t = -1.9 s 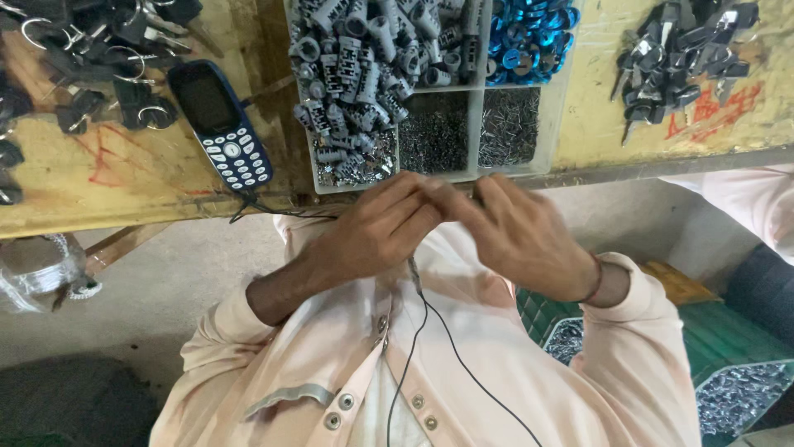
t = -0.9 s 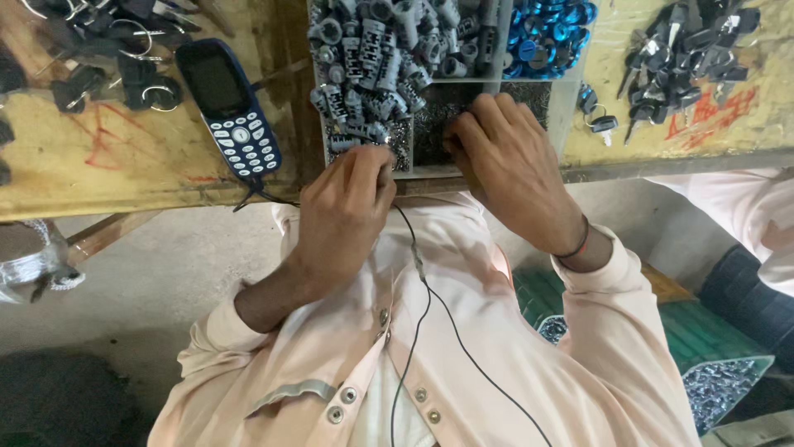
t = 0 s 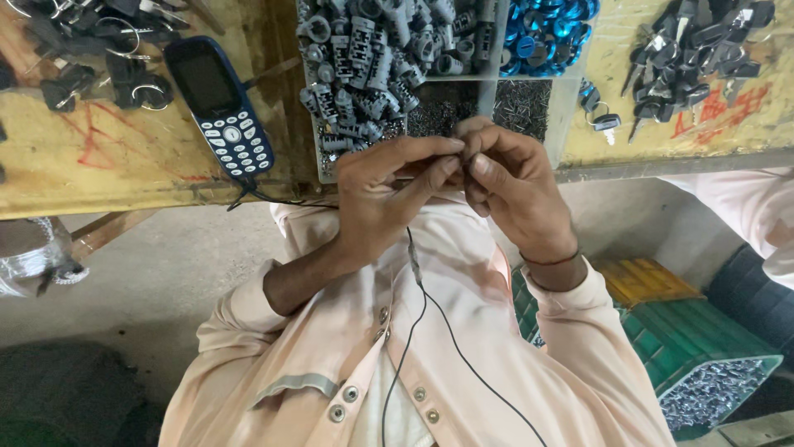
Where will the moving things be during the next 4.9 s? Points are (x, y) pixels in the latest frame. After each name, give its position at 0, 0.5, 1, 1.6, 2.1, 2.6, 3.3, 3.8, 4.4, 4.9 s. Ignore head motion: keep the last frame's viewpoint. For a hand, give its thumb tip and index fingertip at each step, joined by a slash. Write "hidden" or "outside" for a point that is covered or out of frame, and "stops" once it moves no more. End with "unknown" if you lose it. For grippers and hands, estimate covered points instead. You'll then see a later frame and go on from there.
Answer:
left hand: (448, 162)/(454, 144) (435, 176)/(452, 156) (430, 167)/(437, 150) (437, 163)/(440, 147) (438, 166)/(445, 149) (432, 163)/(441, 150) (437, 178)/(439, 161) (448, 170)/(451, 164) (446, 183)/(450, 172) (440, 192)/(443, 182)
right hand: (479, 161)/(471, 160) (469, 161)/(460, 167) (462, 161)/(461, 150) (474, 153)/(464, 154) (460, 156)/(453, 152) (459, 160)/(457, 150) (514, 145)/(525, 139) (468, 173)/(479, 162) (465, 186)/(475, 173) (454, 187)/(457, 185)

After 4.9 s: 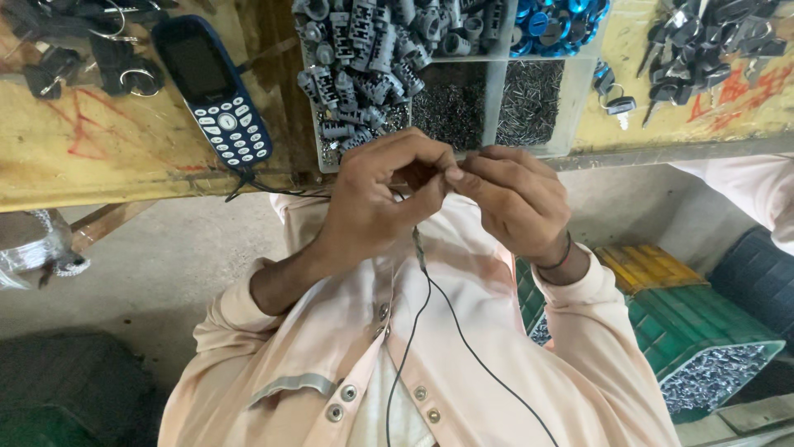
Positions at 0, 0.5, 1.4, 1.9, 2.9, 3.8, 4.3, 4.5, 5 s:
black keys on a ring with a blue-capped lock cylinder: (614, 96) (614, 96) (614, 96) (614, 96) (614, 96) (614, 96) (613, 102) (615, 125) (466, 153)
grey lock cylinder with blue cap: hidden hidden (472, 158) (466, 165) (465, 159) (462, 174) (461, 183) (469, 181) (455, 178)
left hand: (446, 181)/(448, 170) (445, 190)/(449, 186) (441, 175)/(444, 170) (452, 175)/(440, 172) (457, 176)/(455, 151) (453, 183)/(458, 154) (462, 191)/(470, 162) (461, 189)/(470, 162) (455, 187)/(461, 155)
right hand: (460, 176)/(464, 174) outside (480, 166)/(482, 140) (472, 161)/(474, 139) (473, 164)/(480, 140) (467, 176)/(484, 150) (614, 120)/(651, 94) (589, 146)/(628, 112) (454, 208)/(492, 175)

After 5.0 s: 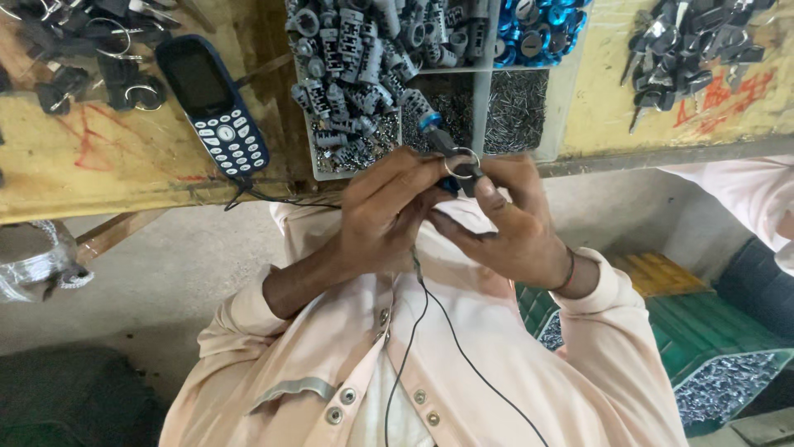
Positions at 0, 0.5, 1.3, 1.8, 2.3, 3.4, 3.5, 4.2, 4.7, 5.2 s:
left hand: (447, 193)/(452, 161) (379, 170)/(374, 160) (417, 168)/(424, 155) (441, 149)/(439, 134) (431, 158)/(441, 143) (436, 168)/(435, 163) (446, 165)/(444, 158) (440, 166)/(447, 152) (429, 194)/(431, 189) (432, 167)/(435, 165)
right hand: (448, 214)/(483, 180) (469, 117)/(502, 80) (471, 137)/(464, 143) (464, 135)/(463, 136) (462, 139)/(466, 131) (532, 129)/(538, 124) (496, 147)/(512, 139) (462, 166)/(475, 157) (448, 191)/(457, 167) (475, 128)/(466, 92)

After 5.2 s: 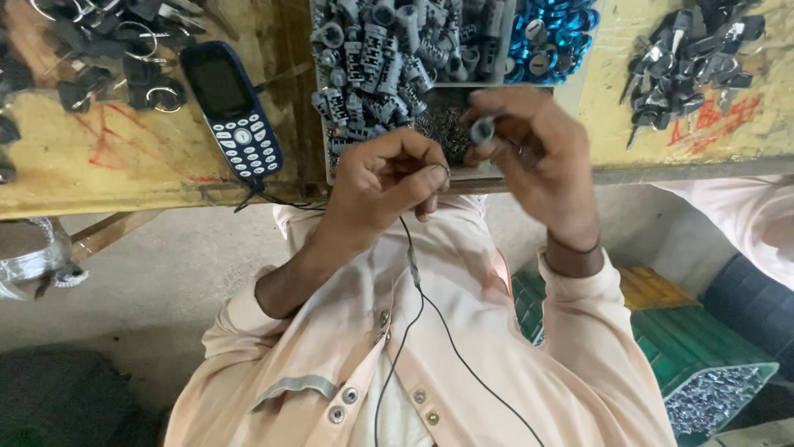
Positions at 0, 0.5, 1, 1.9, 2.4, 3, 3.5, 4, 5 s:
grey lock cylinder with blue cap: (483, 130) (457, 168) (461, 169) (478, 182) (471, 182) (461, 182) (464, 179) (468, 183) (475, 209)
pair of black-headed keys on a ring: hidden hidden hidden hidden hidden hidden (677, 158) (526, 186) (497, 215)
left hand: (439, 176)/(441, 173) (444, 179)/(431, 185) (465, 190)/(458, 165) (454, 192)/(462, 180) (449, 207)/(465, 182) (449, 185)/(469, 164) (444, 183)/(474, 160) (454, 189)/(472, 160) (468, 223)/(476, 198)
right hand: (481, 139)/(475, 104) (479, 168)/(460, 154) (467, 190)/(478, 154) (498, 181)/(494, 166) (468, 194)/(489, 160) (669, 89)/(678, 75) (691, 120)/(691, 106) (524, 174)/(520, 141) (446, 253)/(498, 157)

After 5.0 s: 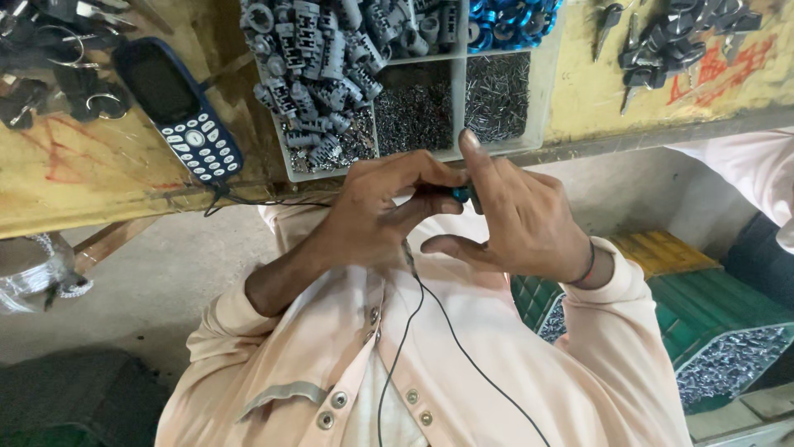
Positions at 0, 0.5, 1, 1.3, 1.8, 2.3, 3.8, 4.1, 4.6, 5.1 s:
grey lock cylinder with blue cap: (457, 194) (454, 169) (569, 44) stops
pair of black-headed keys on a ring: (479, 199) (492, 169) (578, 67) (568, 76) stops
left hand: (453, 208)/(458, 181) (450, 196)/(451, 138) (354, 165)/(351, 153) (350, 163)/(346, 158) (362, 171)/(359, 154) (360, 166)/(358, 158) (417, 151)/(427, 138) (411, 158)/(418, 124) (413, 152)/(413, 137) (417, 170)/(418, 159)
right hand: (432, 241)/(474, 137) (510, 175)/(512, 130) (525, 110)/(525, 93) (422, 136)/(435, 119) (425, 130)/(432, 116) (418, 129)/(425, 116) (445, 151)/(447, 140) (444, 159)/(450, 144) (469, 130)/(480, 110) (513, 110)/(518, 103)

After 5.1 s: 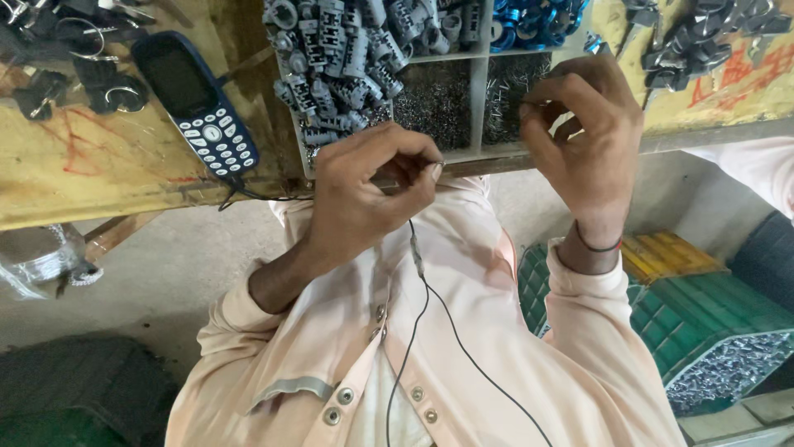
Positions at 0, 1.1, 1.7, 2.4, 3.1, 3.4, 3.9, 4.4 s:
grey lock cylinder: hidden hidden hidden hidden hidden hidden (478, 104) (451, 148)
left hand: (432, 170)/(433, 158) (442, 172)/(444, 161) (440, 172)/(442, 158) (438, 168)/(438, 153) (434, 182)/(440, 176) (449, 189)/(454, 182) (446, 186)/(450, 174) (435, 166)/(427, 167)
right hand: (531, 111)/(537, 104) (461, 177)/(474, 164) (462, 170)/(469, 158) (458, 164)/(468, 156) (467, 12)/outside (476, 33)/(463, 6) (497, 108)/(487, 72) (461, 151)/(455, 136)

